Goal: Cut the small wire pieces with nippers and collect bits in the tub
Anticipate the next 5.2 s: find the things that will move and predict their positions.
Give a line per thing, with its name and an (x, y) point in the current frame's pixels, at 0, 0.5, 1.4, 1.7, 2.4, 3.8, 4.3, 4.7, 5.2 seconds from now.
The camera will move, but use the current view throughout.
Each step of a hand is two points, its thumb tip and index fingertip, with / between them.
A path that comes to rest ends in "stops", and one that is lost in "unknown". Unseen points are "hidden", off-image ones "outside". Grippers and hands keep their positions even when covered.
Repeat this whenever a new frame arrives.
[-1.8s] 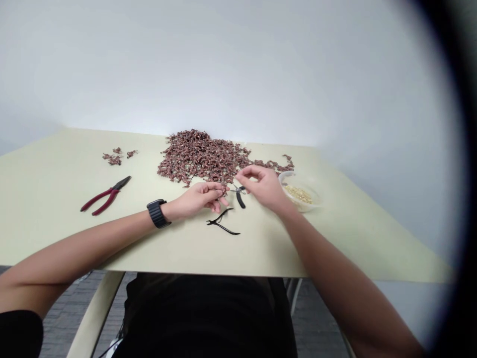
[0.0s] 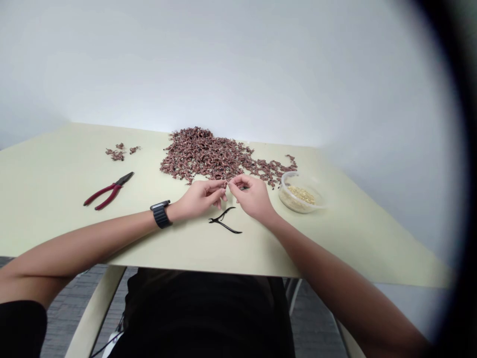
right hand: (230, 184)/(230, 187) (228, 184)/(230, 187) (228, 184)/(229, 190) (229, 185)/(229, 188) (228, 186)/(229, 190) (231, 190)/(231, 195) (229, 188)/(230, 193) (232, 188)/(232, 195) (231, 191)/(237, 199)

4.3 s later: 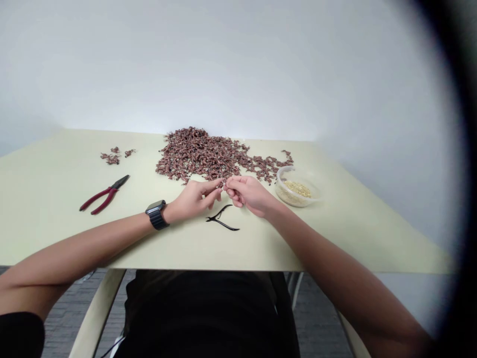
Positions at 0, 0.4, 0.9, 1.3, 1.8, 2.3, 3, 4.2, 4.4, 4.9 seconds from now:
left hand: (223, 191)/(225, 196) (225, 189)/(228, 194) (225, 192)/(230, 194) (225, 189)/(229, 192) (225, 193)/(229, 196) (224, 186)/(225, 194) (225, 191)/(229, 191) (224, 189)/(216, 202) (223, 187)/(214, 201) (224, 188)/(212, 204)
right hand: (225, 186)/(227, 191) (228, 186)/(229, 192) (228, 189)/(234, 197) (226, 186)/(227, 191) (227, 188)/(230, 195) (226, 183)/(228, 187) (225, 183)/(228, 189) (235, 171)/(236, 178) (217, 194)/(228, 170) (222, 190)/(225, 174)

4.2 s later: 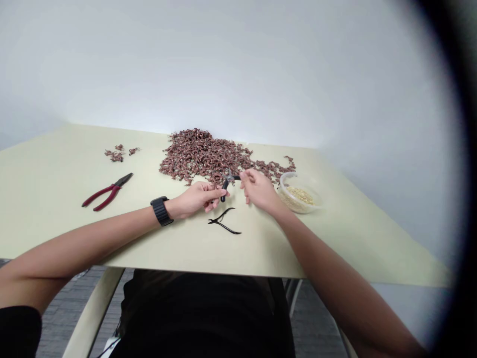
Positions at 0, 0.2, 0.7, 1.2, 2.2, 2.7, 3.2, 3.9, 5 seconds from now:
black-handled pliers: (229, 181) (227, 179) (226, 185) (227, 185) (231, 190) (230, 191) (231, 186) (229, 184) (234, 185)
left hand: (228, 191)/(219, 204) (226, 190)/(217, 203) (228, 191)/(215, 206) (228, 188)/(215, 206) (213, 187)/(213, 195) (213, 187)/(215, 196) (215, 180)/(221, 188) (219, 180)/(220, 191) (218, 182)/(218, 188)
right hand: (238, 174)/(239, 181) (220, 197)/(232, 173) (225, 193)/(228, 177) (223, 193)/(225, 184) (230, 197)/(228, 189) (229, 198)/(227, 194) (230, 193)/(231, 189) (227, 188)/(230, 191) (230, 190)/(232, 186)

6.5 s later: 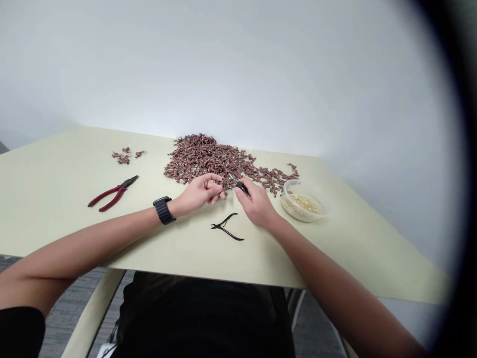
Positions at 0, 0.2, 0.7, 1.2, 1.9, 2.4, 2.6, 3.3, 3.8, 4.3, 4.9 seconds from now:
black-handled pliers: (240, 185) (237, 189) (238, 190) (228, 187) (238, 189) (235, 189) (228, 187) (236, 187) (235, 189) (230, 187) (236, 188)
right hand: (236, 190)/(237, 191) (234, 194)/(237, 194) (235, 193)/(237, 194) (229, 191)/(231, 199) (235, 194)/(236, 191) (233, 194)/(236, 195) (229, 191)/(228, 199) (234, 193)/(239, 194) (233, 194)/(236, 195) (232, 192)/(233, 199) (233, 194)/(236, 194)

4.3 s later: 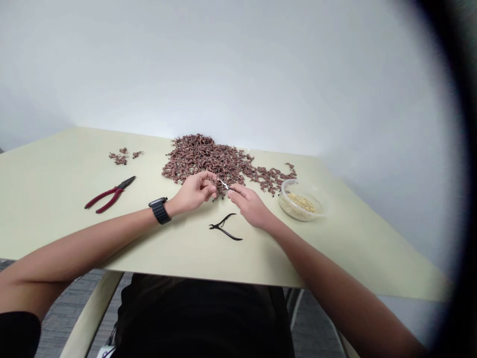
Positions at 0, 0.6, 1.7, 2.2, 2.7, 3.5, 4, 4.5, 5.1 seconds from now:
black-handled pliers: (227, 187) (234, 188) (239, 186) (234, 191) (233, 197) (234, 192) (227, 197) (233, 189) (233, 190)
left hand: (217, 188)/(219, 181) (219, 191)/(219, 187) (219, 190)/(220, 187) (217, 194)/(220, 188) (207, 190)/(218, 180) (218, 195)/(220, 191) (211, 191)/(217, 182) (220, 193)/(219, 189) (219, 193)/(219, 189)

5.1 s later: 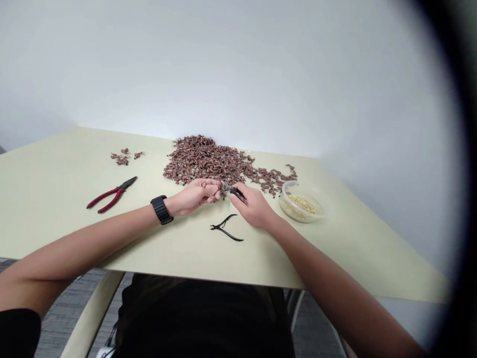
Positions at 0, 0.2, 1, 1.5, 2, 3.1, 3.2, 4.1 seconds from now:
left hand: (220, 194)/(221, 190) (220, 195)/(221, 190) (218, 193)/(219, 189) (217, 196)/(218, 191) (205, 189)/(218, 179) (214, 198)/(218, 186) (215, 198)/(219, 186) (218, 189)/(219, 185)

